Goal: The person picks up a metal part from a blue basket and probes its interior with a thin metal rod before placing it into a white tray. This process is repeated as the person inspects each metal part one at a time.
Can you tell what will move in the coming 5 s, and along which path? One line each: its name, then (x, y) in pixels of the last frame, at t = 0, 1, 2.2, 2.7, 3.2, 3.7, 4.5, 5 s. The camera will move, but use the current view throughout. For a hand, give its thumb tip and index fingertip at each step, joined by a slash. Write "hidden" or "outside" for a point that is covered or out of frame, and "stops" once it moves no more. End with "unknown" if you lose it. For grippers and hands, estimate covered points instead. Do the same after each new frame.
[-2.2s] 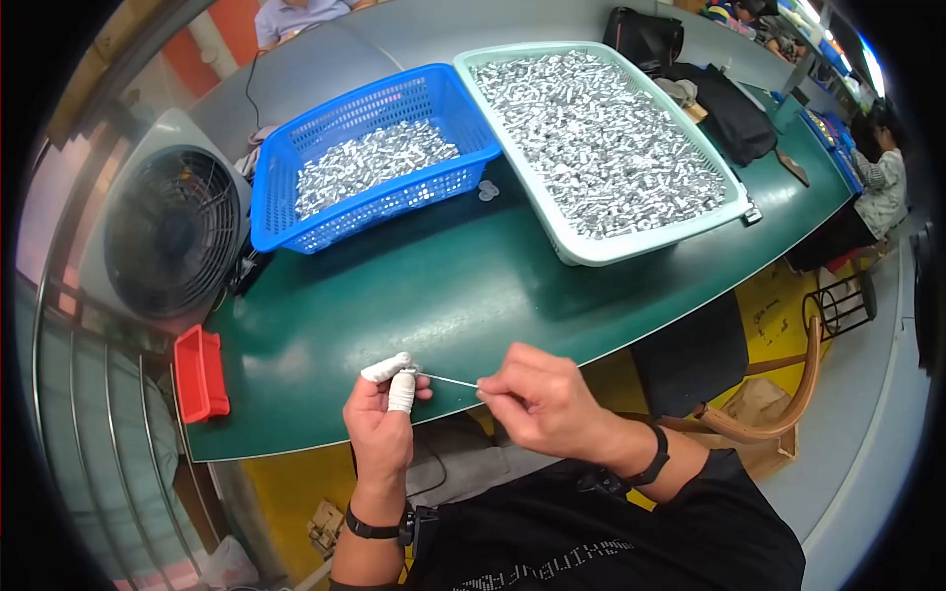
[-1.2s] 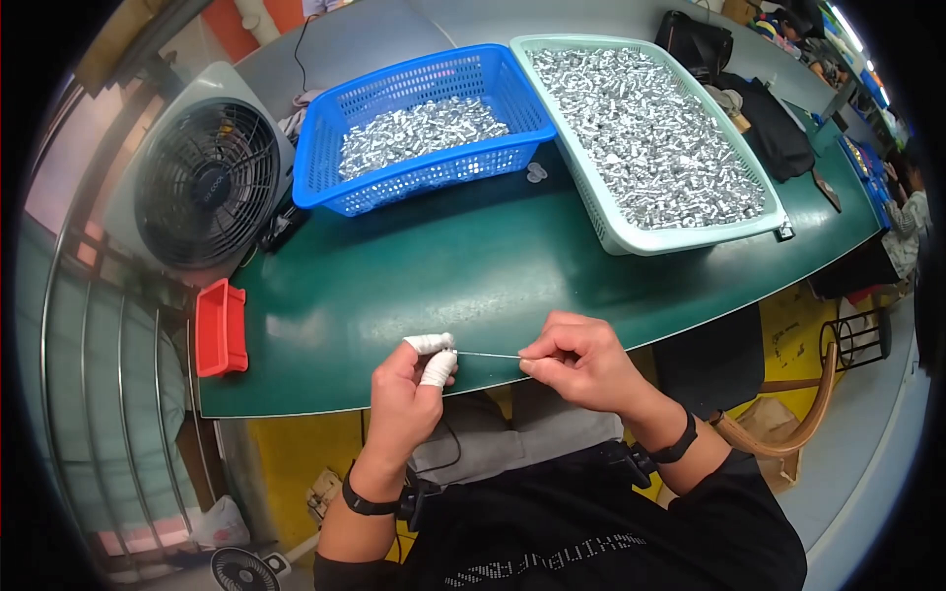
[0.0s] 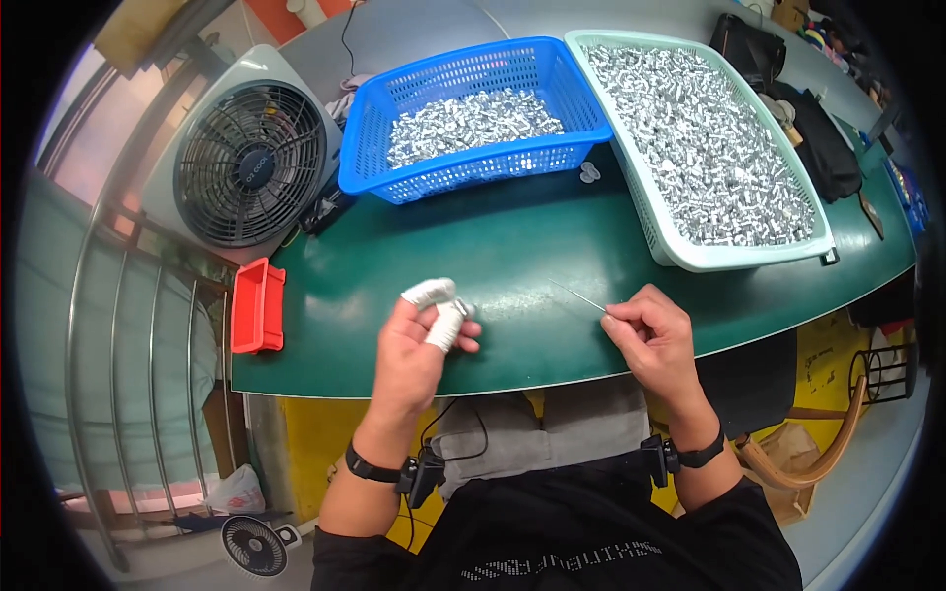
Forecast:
thin metal rod: (587, 301) hidden (579, 281) (578, 311) (557, 318) (560, 313) (557, 297) (565, 283)
small silver metal part: (461, 307) (472, 324) (448, 314) (444, 298) hidden hidden hidden hidden
small silver metal part: hidden hidden hidden hidden hidden hidden (550, 215) (477, 311)
left hand: (453, 317)/(455, 292) (486, 342)/(466, 318) (440, 325)/(441, 304) (433, 304)/(436, 285) (418, 124)/(411, 115) (680, 171)/(676, 153) (545, 228)/(556, 205) (467, 322)/(475, 298)

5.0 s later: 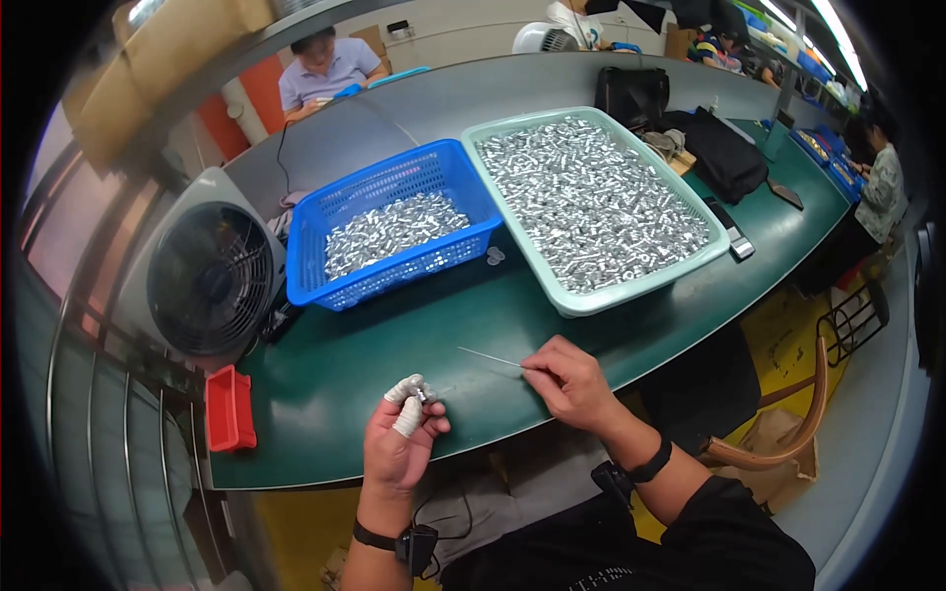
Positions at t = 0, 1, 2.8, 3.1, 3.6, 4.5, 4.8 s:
thin metal rod: (491, 356) (483, 377) (474, 402) (475, 401) (482, 419) (486, 411) (481, 400)
small silver metal part: (420, 393) (415, 392) (433, 399) (433, 398) (443, 400) (461, 405) (419, 387)
left hand: (413, 404)/(416, 382) (407, 403)/(408, 388) (426, 408)/(426, 394) (426, 408)/(428, 395) (450, 418)/(456, 410) (457, 410)/(458, 398) (408, 392)/(421, 385)
right hand: (532, 377)/(529, 371) (526, 391)/(519, 384) (516, 411)/(512, 407) (517, 413)/(512, 408) (509, 430)/(503, 421) (514, 434)/(512, 420) (517, 417)/(513, 411)

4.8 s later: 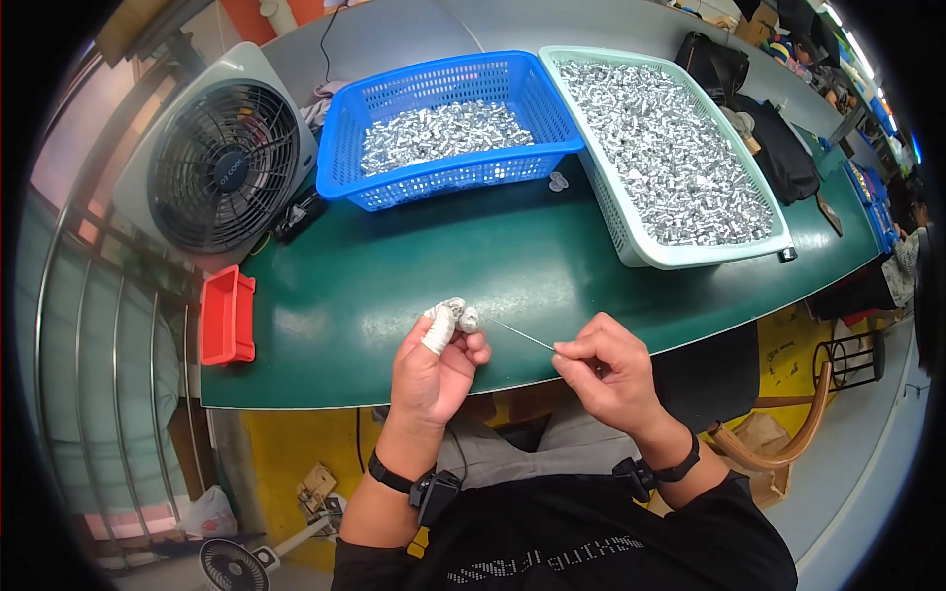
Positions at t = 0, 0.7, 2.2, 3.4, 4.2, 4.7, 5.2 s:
thin metal rod: (525, 335) (516, 340) (531, 340) (535, 353) (517, 353) stops
small silver metal part: (457, 310) (464, 317) hidden hidden (463, 327) (476, 335) (473, 339)
left hand: (442, 313)/(459, 308) (443, 312)/(473, 320) (500, 320)/(501, 343) (505, 335)/(502, 361) (446, 338)/(463, 315) (468, 343)/(472, 324) (471, 347)/(475, 332)
right hand: (561, 361)/(559, 354) (548, 368)/(547, 361) (567, 349)/(566, 356) (566, 366)/(569, 363) (553, 380)/(554, 375) stops

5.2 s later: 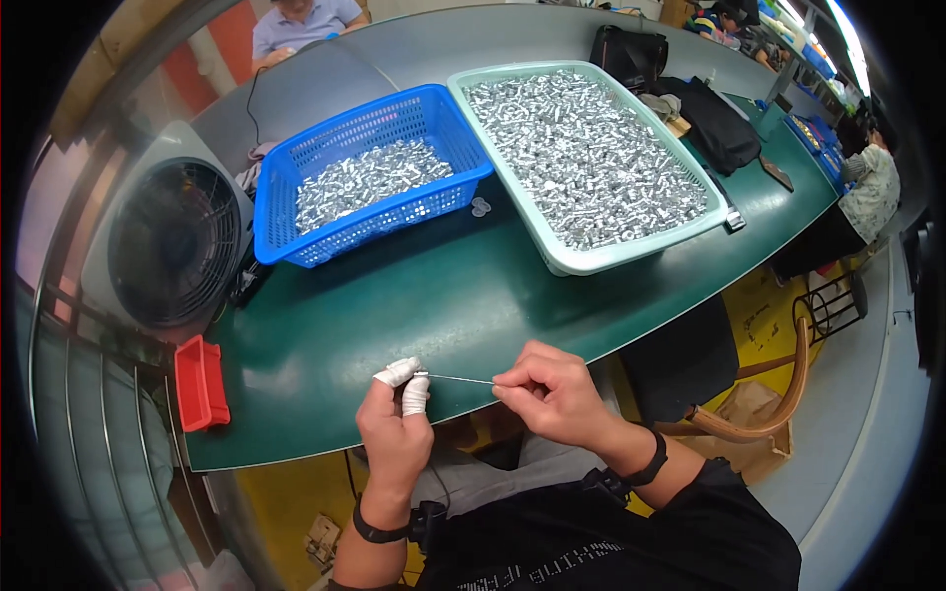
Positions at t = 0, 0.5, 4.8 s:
left hand: (420, 381)/(421, 367) (415, 376)/(413, 360) (410, 378)/(400, 350)

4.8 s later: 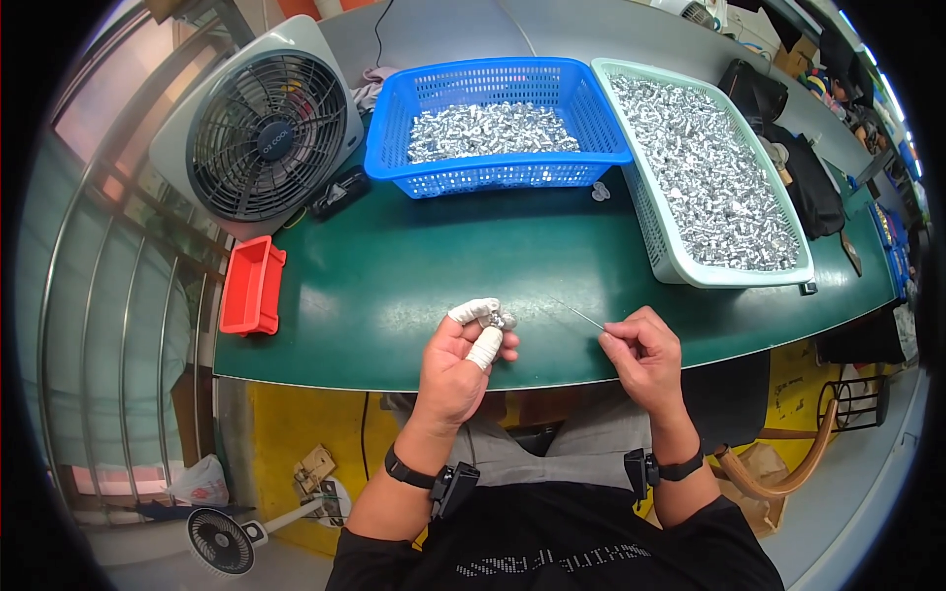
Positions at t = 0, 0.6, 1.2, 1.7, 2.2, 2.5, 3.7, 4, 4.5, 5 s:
thin metal rod: hidden (584, 322) (569, 320) (560, 322) (564, 324) (573, 325) (552, 349) (560, 348) (575, 341) (569, 342)
small silver metal part: hidden hidden hidden hidden (671, 188) (504, 294) (531, 324) (538, 332) (521, 317) (504, 302)
left hand: (495, 337)/(493, 307) (465, 197)/(461, 176) (483, 120)/(470, 102) (676, 191)/(688, 184) (664, 204)/(671, 188) (493, 299)/(506, 283) (521, 340)/(524, 333) (535, 335)/(534, 333) (548, 331)/(547, 326) (498, 306)/(507, 296)

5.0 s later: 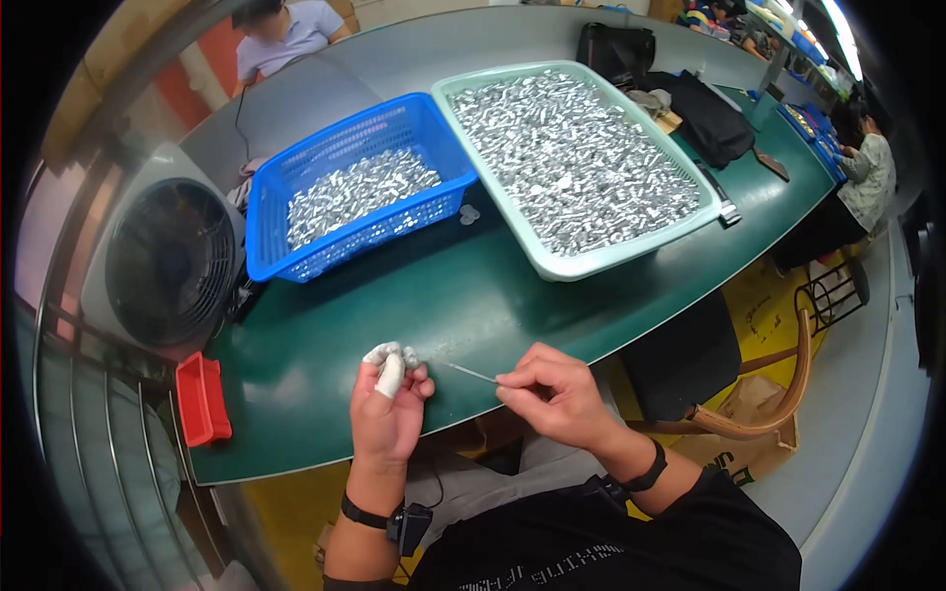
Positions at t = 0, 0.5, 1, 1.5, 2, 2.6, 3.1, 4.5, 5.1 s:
thin metal rod: (471, 372) (469, 379) (472, 391) (476, 373) (470, 392) (473, 394) (475, 384) (461, 398) (463, 397)
small silver metal part: (401, 355) (416, 358) hidden hidden hidden (442, 380) hidden (410, 377) (423, 385)
left hand: (396, 360)/(402, 348) (395, 357)/(424, 358) (435, 371)/(443, 382) (447, 365)/(445, 380) (437, 382)/(433, 390) (446, 375)/(443, 381) (435, 374)/(434, 395) (397, 385)/(412, 365) (417, 388)/(422, 370)
right hand: (507, 394)/(502, 387) (504, 401)/(499, 394) (499, 404)/(494, 397) (513, 385)/(511, 384) (499, 400)/(503, 402) (493, 408)/(494, 412) (510, 393)/(509, 388) (502, 419)/(500, 411) (503, 412)/(500, 406)

